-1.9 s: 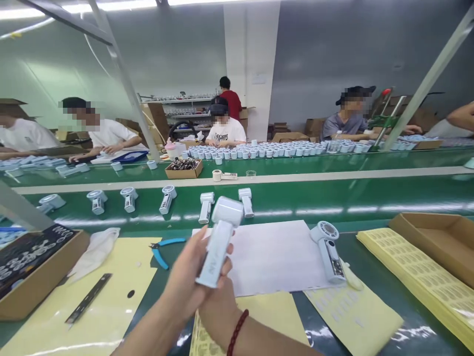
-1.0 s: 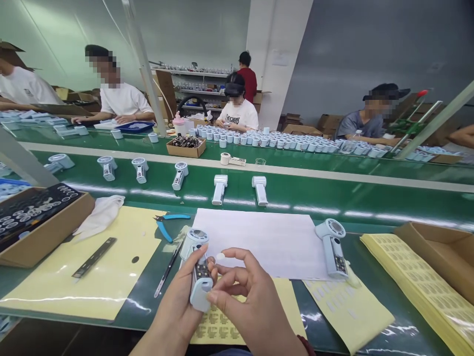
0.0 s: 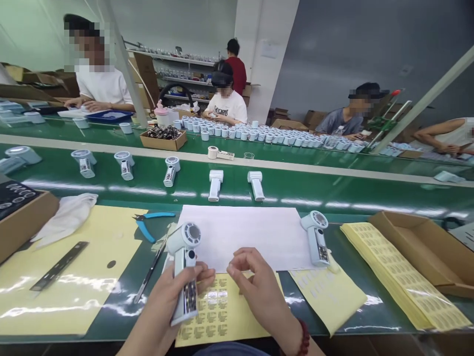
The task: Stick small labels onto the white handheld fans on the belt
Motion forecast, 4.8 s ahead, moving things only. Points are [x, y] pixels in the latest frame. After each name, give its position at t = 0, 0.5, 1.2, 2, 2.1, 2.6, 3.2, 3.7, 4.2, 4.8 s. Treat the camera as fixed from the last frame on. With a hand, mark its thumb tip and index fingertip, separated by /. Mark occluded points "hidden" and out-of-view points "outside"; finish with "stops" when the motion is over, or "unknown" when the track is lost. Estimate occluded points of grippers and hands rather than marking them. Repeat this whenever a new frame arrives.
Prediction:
white handheld fan: [185, 271] [189, 279] [190, 249] [171, 174] [170, 170] [175, 172] stops
white handheld fan: [171, 171] [171, 171] [171, 171] [171, 171] [171, 171] [191, 151] [184, 251] [190, 265] [189, 265] [189, 278]
left hand: [201, 265]/[201, 260] [209, 275]/[205, 268] [190, 237]/[199, 232] unknown
right hand: [229, 265]/[229, 265] [228, 276]/[231, 284] [198, 276]/[198, 281] [181, 259]/[170, 237] [179, 258]/[167, 241] [178, 254]/[174, 229] [206, 283]/[218, 248] [199, 290]/[207, 254] [197, 293]/[207, 249] [229, 285]/[227, 292]

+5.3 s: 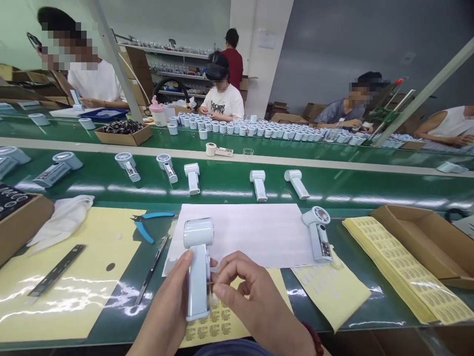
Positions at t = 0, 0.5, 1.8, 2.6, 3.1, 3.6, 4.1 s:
white handheld fan: [198, 267] [203, 247] [211, 176] stops
white handheld fan: [167, 168] [167, 168] hidden [132, 253] [174, 265] [174, 265] [182, 268]
left hand: [196, 249]/[207, 251] [204, 235]/[210, 230] unknown
right hand: [216, 291]/[219, 295] [216, 263]/[214, 270] [183, 280]/[174, 250] [175, 258]/[180, 235] [187, 294]/[201, 249] [188, 288]/[201, 244] [185, 292]/[210, 235]

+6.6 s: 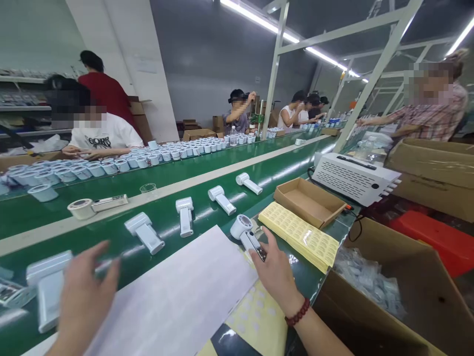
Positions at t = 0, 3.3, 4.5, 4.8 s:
white handheld fan: [249, 238] [187, 297] stops
right hand: [254, 251]/[261, 228] outside outside outside

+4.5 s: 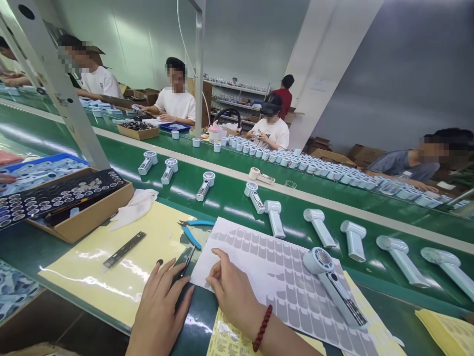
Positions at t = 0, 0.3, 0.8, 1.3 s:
right hand: [211, 283]/[208, 256] [203, 288]/[198, 252] stops

